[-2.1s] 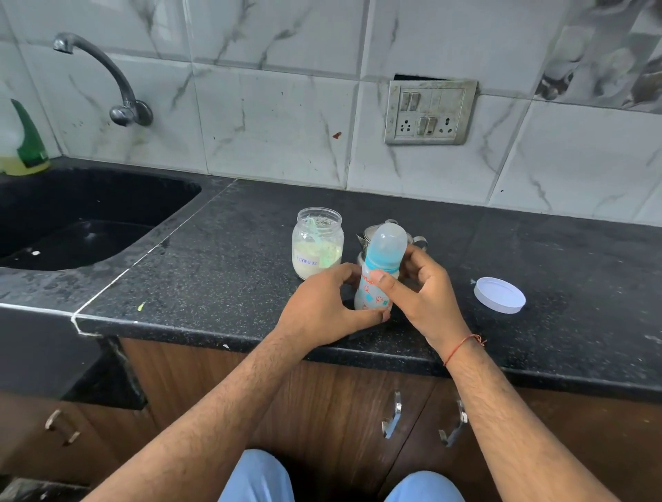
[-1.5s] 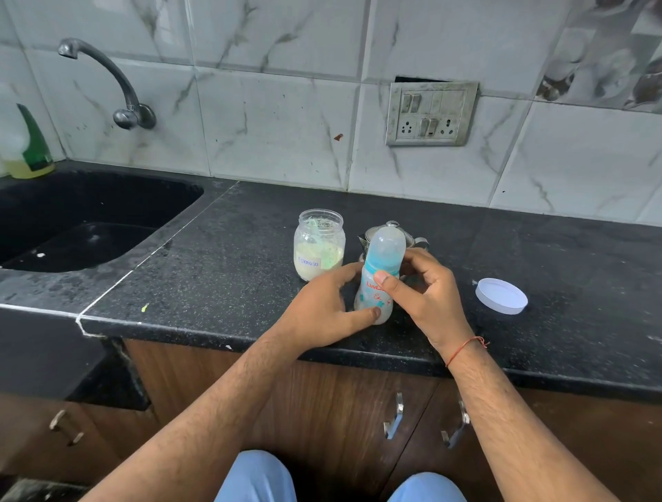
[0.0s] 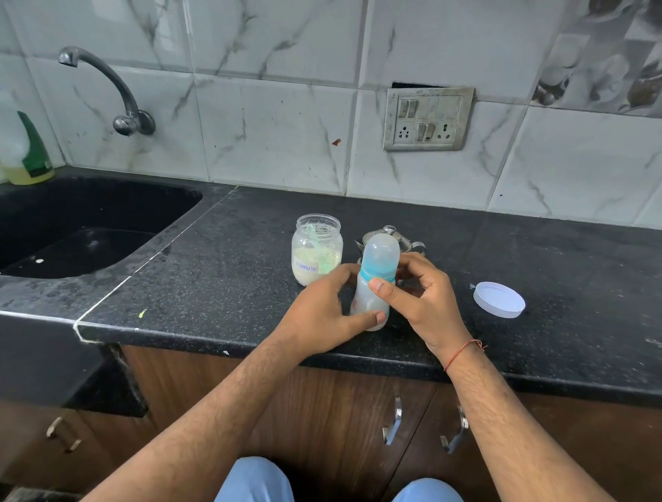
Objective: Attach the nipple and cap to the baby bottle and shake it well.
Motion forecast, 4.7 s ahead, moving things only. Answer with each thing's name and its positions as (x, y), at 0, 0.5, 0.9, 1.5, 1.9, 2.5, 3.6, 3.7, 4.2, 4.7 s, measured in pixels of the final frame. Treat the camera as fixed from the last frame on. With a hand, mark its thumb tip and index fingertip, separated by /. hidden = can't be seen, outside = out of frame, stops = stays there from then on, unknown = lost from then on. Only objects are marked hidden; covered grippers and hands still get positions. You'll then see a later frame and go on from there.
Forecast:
left hand: (379, 314)/(365, 270) (386, 318)/(365, 274) (378, 312)/(372, 282) (380, 312)/(374, 286) (390, 318)/(378, 294) (388, 321)/(372, 290) (391, 320)/(375, 295) (389, 318)/(372, 297) (387, 317)/(372, 297) (384, 331)/(373, 292)
right hand: (376, 277)/(380, 256) (377, 276)/(380, 253) (376, 277)/(371, 255) (378, 277)/(373, 258) (379, 278)/(377, 258) (375, 280)/(382, 255) (348, 227)/(355, 200) (352, 255)/(362, 217) (367, 277)/(365, 239) (356, 308)/(384, 234)

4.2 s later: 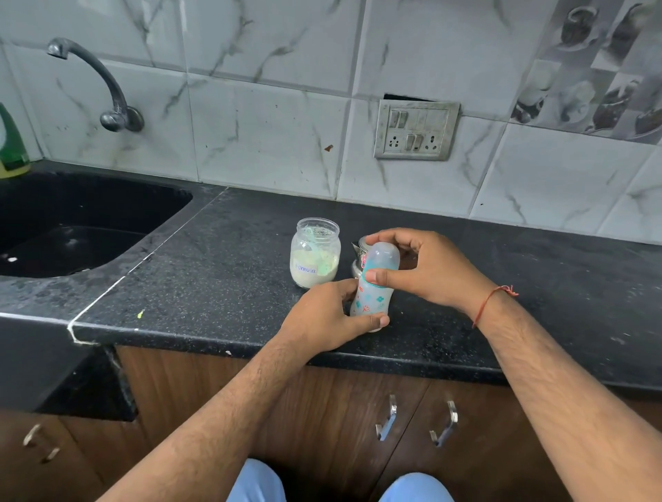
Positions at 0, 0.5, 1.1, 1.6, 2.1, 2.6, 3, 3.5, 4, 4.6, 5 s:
baby bottle with blue collar: (375, 286) (373, 283) (434, 276) (434, 264) (435, 263) (433, 263) (433, 263) (435, 263) (457, 258) (473, 245) (472, 245)
clear milk powder jar: (314, 253) (314, 253) (314, 253) (314, 253) (314, 253) (314, 253) (319, 251) (321, 252) (331, 247) stops
left hand: (384, 318)/(369, 299) (381, 331)/(370, 294) (376, 321)/(365, 283) (376, 319)/(367, 289) (372, 311)/(367, 291) (343, 273)/(290, 230) (342, 281)/(291, 225) (337, 278)/(295, 229) (339, 269)/(306, 214) (357, 290)/(356, 247) (358, 293)/(356, 252)
right hand: (369, 279)/(366, 244) (357, 309)/(384, 239) (417, 298)/(441, 260) (416, 285)/(441, 252) (422, 281)/(467, 245) (466, 304)/(509, 280) (466, 301)/(503, 279) (419, 275)/(441, 257) (457, 252)/(460, 247) (452, 249)/(453, 244) (452, 248)/(450, 246)

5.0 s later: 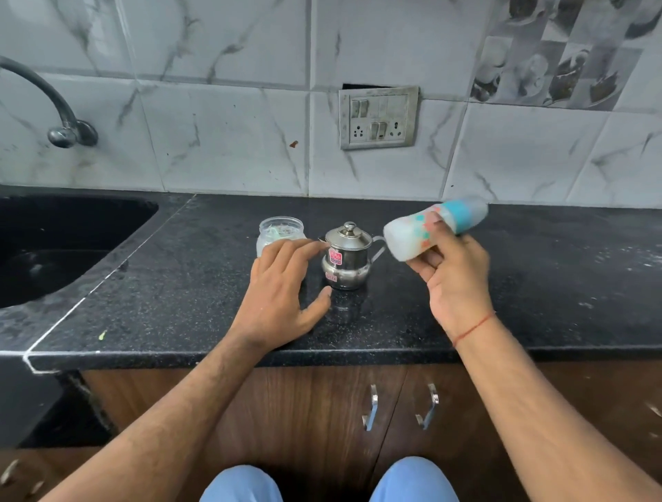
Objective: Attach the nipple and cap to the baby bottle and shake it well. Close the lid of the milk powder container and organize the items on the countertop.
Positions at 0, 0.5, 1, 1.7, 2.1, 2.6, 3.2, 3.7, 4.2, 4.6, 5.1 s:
baby bottle with blue collar: (434, 228) (405, 244) (376, 269) (349, 268) (346, 260) (344, 255) (417, 206) (397, 240) (368, 271) (409, 265) (407, 249)
clear milk powder jar: (280, 238) (280, 238) (280, 238) (280, 238) (280, 238) (280, 238) (280, 238) (280, 238) (280, 238) (280, 238) (283, 254)
left hand: (327, 289)/(321, 248) (327, 289)/(323, 249) (328, 291)/(325, 251) (350, 317)/(331, 265) (342, 308)/(325, 245) (344, 306)/(326, 239) (356, 339)/(332, 235) (354, 331)/(336, 240) (354, 329)/(335, 252) (312, 269)/(287, 224) (302, 269)/(248, 232)
right hand: (413, 233)/(412, 231) (398, 240)/(400, 236) (383, 254)/(386, 247) (334, 267)/(375, 226) (329, 279)/(370, 214) (325, 274)/(367, 206) (399, 209)/(454, 168) (395, 233)/(435, 185) (361, 278)/(387, 221) (397, 277)/(416, 245) (395, 263)/(413, 240)

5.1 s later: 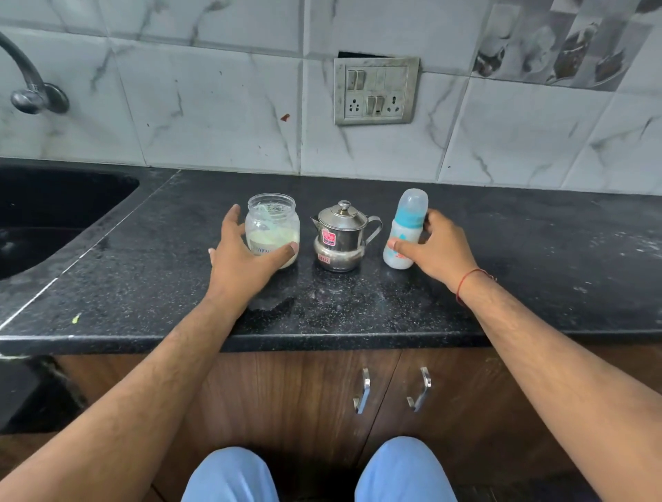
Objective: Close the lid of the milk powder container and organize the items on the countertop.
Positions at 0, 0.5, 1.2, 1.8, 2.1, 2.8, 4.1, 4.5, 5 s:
clear milk powder jar: (272, 231) (270, 231) (300, 251) (317, 268) (313, 267) (312, 270) (310, 270) (310, 270) (261, 246)
lavender jar lid: (456, 265) (456, 265) (449, 266) (241, 213) (198, 235) (255, 237) (259, 231) (285, 236) (256, 210)
left hand: (293, 247)/(235, 207) (291, 246)/(243, 213) (317, 272)/(296, 233) (327, 294)/(316, 238) (327, 289)/(313, 241) (326, 289)/(307, 243) (326, 286)/(304, 245) (326, 289)/(302, 243) (278, 262)/(260, 232)
right hand: (390, 244)/(410, 220) (416, 248)/(443, 217) (427, 286)/(430, 227) (346, 251)/(319, 186) (330, 256)/(292, 218) (289, 192)/(338, 215) (305, 254)/(294, 222) (304, 251)/(302, 195) (409, 245)/(438, 220)

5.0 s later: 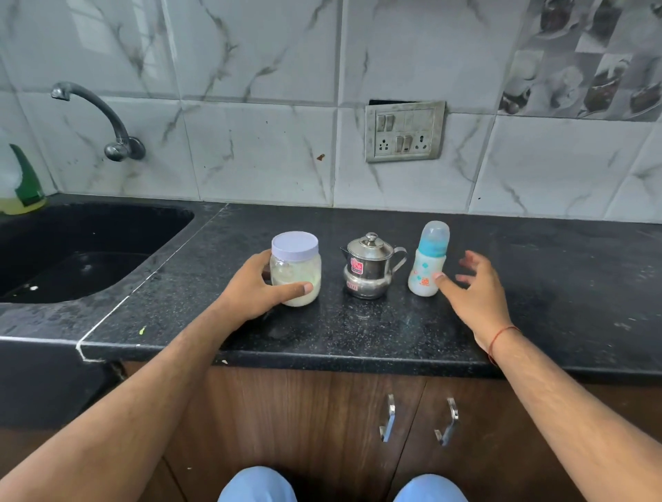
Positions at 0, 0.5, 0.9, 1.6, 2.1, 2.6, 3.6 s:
clear milk powder jar: (296, 274) (302, 263) (307, 263) (307, 263) (302, 264) (304, 264) (308, 264)
lavender jar lid: (295, 245) (302, 236) (306, 236) (307, 236) (301, 237) (303, 237) (308, 238)
left hand: (310, 289)/(295, 262) (305, 281)/(291, 253) (310, 278)/(301, 250) (315, 283)/(296, 250) (321, 293)/(291, 256) (323, 298)/(297, 262) (319, 297)/(298, 258)
right hand: (433, 276)/(463, 253) (416, 280)/(432, 259) (415, 283)/(428, 262) (415, 283)/(434, 254) (414, 283)/(434, 255) (419, 280)/(453, 244) (360, 262)/(353, 232)

